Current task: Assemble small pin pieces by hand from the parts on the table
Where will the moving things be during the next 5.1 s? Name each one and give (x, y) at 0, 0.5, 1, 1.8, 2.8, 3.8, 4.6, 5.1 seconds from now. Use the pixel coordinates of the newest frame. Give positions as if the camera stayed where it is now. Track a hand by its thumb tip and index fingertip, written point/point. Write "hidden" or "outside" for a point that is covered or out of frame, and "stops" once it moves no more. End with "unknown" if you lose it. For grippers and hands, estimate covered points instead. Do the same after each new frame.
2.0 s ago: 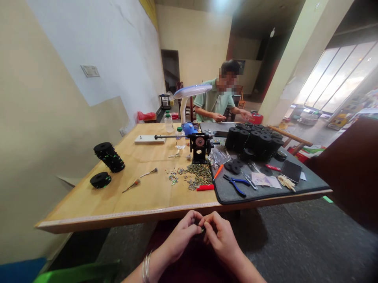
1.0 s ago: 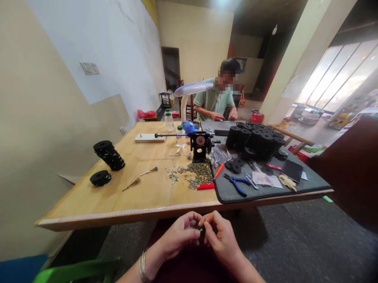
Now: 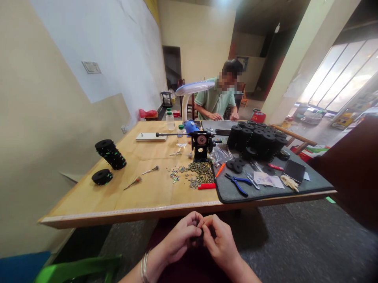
black foam spool with green bead: (198, 237) (195, 237) (194, 229) (174, 222) (168, 224) stops
left hand: (202, 234)/(200, 226) (196, 235)/(196, 228) (192, 232)/(197, 225) (169, 228)/(173, 219) (165, 229)/(169, 219) (169, 225)/(167, 217) (173, 227)/(170, 217) (174, 228)/(169, 218)
right hand: (203, 227)/(200, 231) (201, 227)/(198, 231) (208, 217)/(204, 221) (191, 186)/(189, 188) (178, 179)/(180, 178) (179, 209)/(180, 218) (178, 218)/(177, 224) (178, 219)/(178, 227)

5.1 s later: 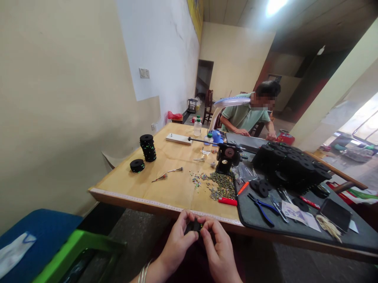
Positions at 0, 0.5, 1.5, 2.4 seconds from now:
black foam spool with green bead: (193, 228) (194, 230) (199, 236) (197, 240)
left hand: (196, 236)/(194, 224) (198, 239)/(195, 227) (200, 242)/(203, 227) (203, 230)/(197, 228)

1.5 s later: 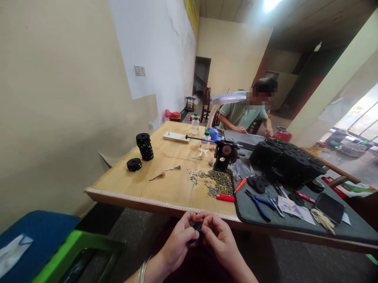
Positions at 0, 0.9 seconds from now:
left hand: (198, 238)/(201, 223) (201, 226)/(195, 225)

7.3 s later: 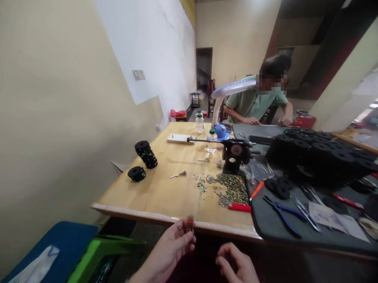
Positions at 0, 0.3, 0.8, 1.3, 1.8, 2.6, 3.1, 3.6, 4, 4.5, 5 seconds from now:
pin bundle with orange band: (190, 223) (203, 251) (210, 257) (209, 257) (207, 255) (208, 254) (208, 256) (208, 255) (207, 255) (205, 256) (203, 261)
left hand: (194, 231)/(193, 223) (214, 268)/(209, 259) (220, 276)/(215, 266) (218, 275)/(215, 264) (217, 271)/(215, 261) (217, 270)/(212, 266) (219, 269)/(210, 267) (217, 267)/(207, 266) (218, 269)/(208, 266) (215, 264)/(214, 256) (220, 271)/(220, 259)

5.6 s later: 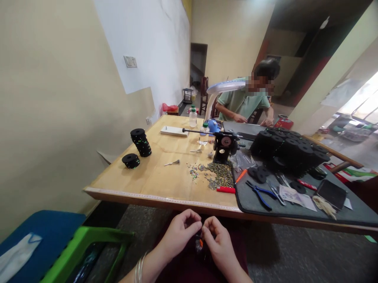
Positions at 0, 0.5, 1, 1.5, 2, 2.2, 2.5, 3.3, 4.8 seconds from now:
pin bundle with orange band: (200, 244) (201, 241) (202, 238) (202, 242) (202, 243) (201, 241) (201, 243) (202, 248) (208, 255)
left hand: (200, 225)/(199, 223) (205, 227)/(201, 229) (206, 228)/(200, 233) (203, 226)/(202, 229) (201, 226)/(200, 234) stops
right hand: (202, 225)/(205, 232) (203, 225)/(205, 233) (203, 225)/(206, 231) (202, 227)/(206, 234) (203, 230)/(205, 236) (205, 227)/(207, 232) (205, 227)/(207, 233) (205, 230)/(205, 234) (201, 233)/(208, 242)

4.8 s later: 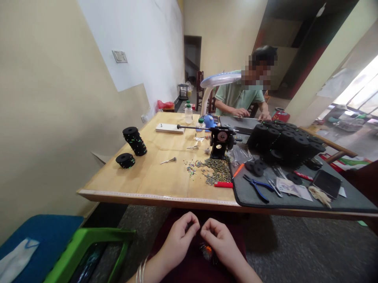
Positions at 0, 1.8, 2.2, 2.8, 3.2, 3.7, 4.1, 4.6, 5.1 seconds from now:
pin bundle with orange band: (207, 250) hidden hidden (211, 258) (209, 260) (206, 263) stops
left hand: (200, 223)/(197, 230) (180, 177)/(183, 180) (184, 179)/(183, 181) (200, 225)/(196, 222) (201, 229)/(198, 227) (202, 234)/(198, 230) (203, 236)/(200, 233) stops

